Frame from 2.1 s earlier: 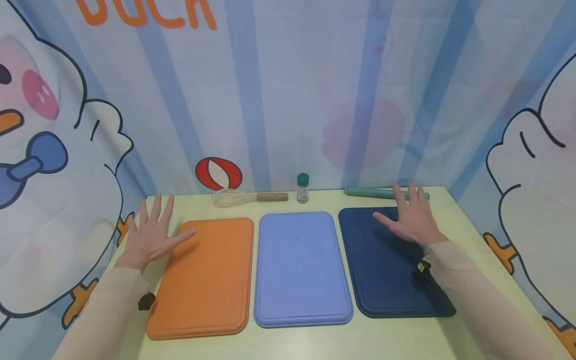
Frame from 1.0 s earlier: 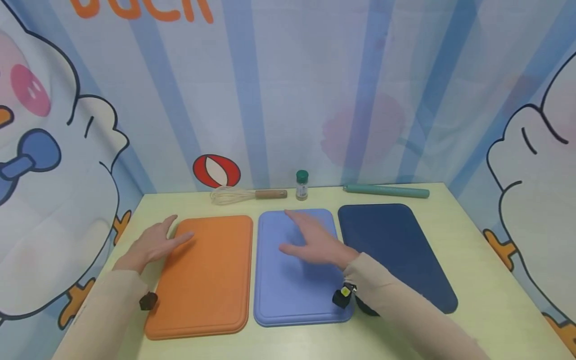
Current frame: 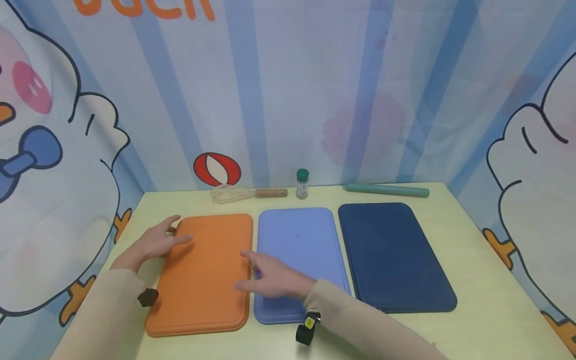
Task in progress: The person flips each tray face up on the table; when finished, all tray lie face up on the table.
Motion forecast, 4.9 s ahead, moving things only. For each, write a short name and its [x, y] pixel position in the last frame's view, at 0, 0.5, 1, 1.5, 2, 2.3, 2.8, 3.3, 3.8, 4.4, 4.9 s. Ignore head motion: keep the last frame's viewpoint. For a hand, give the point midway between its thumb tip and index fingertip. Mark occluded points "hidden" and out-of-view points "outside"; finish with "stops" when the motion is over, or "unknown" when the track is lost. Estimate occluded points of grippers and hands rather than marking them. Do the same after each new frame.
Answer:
left hand: [194, 223] [194, 223] [193, 223] [193, 226] [192, 231] [192, 231] [193, 230] [191, 229] [187, 229] [185, 227] [182, 224]
right hand: [241, 259] [239, 263] [239, 275] [242, 283] stops

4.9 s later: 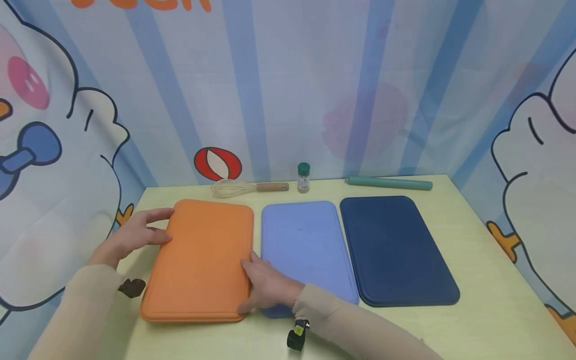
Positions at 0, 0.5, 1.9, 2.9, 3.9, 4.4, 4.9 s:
orange tray: [202, 261] [202, 259] [207, 254] [213, 250] [219, 247] stops
left hand: [183, 219] [183, 215] [188, 201] [196, 195] [205, 190] [209, 189] [211, 188]
right hand: [242, 275] [241, 272] [199, 244] [180, 244] [184, 241] stops

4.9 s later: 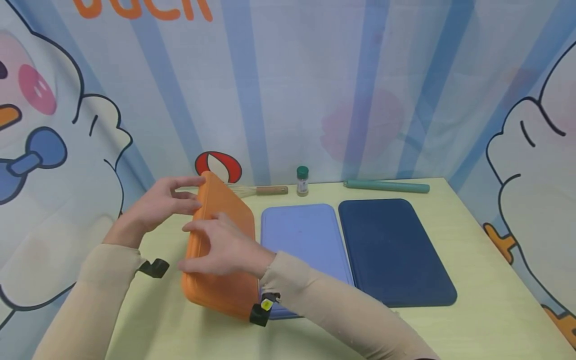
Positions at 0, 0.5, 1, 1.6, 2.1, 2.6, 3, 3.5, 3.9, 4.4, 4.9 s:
orange tray: [221, 247] [223, 247] [228, 247] [227, 245] [221, 246] [216, 245] [215, 242] [213, 241] [211, 241] [216, 240] [222, 236]
left hand: [212, 191] [215, 190] [218, 189] [225, 186] [234, 187] [238, 189] [241, 188] [243, 186] [239, 189] [221, 202] [201, 218]
right hand: [189, 241] [192, 242] [198, 241] [207, 236] [215, 234] [218, 235] [225, 232] [231, 229] [235, 227] [244, 226] [254, 222]

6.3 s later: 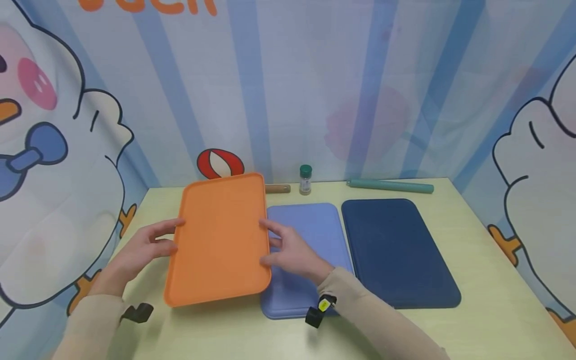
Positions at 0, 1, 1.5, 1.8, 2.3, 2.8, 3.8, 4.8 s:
orange tray: [221, 238] [212, 244] [210, 245] [209, 247] [208, 250] [208, 252] stops
left hand: [190, 228] [180, 232] [180, 233] [181, 234] [182, 235] [182, 239] [182, 242] [185, 235]
right hand: [260, 234] [256, 242] [255, 247] [255, 250] [253, 256] [255, 264] [253, 267] [249, 257]

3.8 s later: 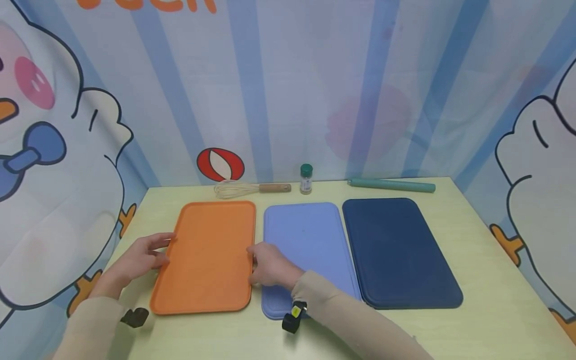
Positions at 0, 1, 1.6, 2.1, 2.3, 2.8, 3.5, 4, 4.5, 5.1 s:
left hand: [182, 241] [185, 234] [211, 226] [241, 228] [250, 228] [268, 229] [274, 227] [275, 228] stops
right hand: [253, 267] [249, 257] [267, 245] [289, 243] [297, 242] [318, 237] [333, 242] [331, 247] [333, 249] [333, 252]

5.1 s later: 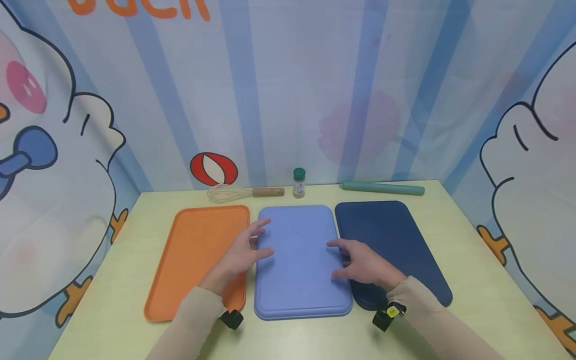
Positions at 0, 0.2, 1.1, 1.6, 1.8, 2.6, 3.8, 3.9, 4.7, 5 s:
light blue tray: [301, 260] [301, 260] [300, 258] [300, 258] [301, 257] [301, 254] [302, 250] [302, 251] [300, 245] [299, 243]
left hand: [273, 230] [273, 229] [264, 224] [264, 223] [265, 222] [267, 218] [270, 211] [270, 211] [274, 204] [275, 201]
right hand: [326, 254] [326, 254] [323, 250] [319, 245] [316, 245] [270, 252] [256, 253] [256, 253] [263, 247] [265, 243]

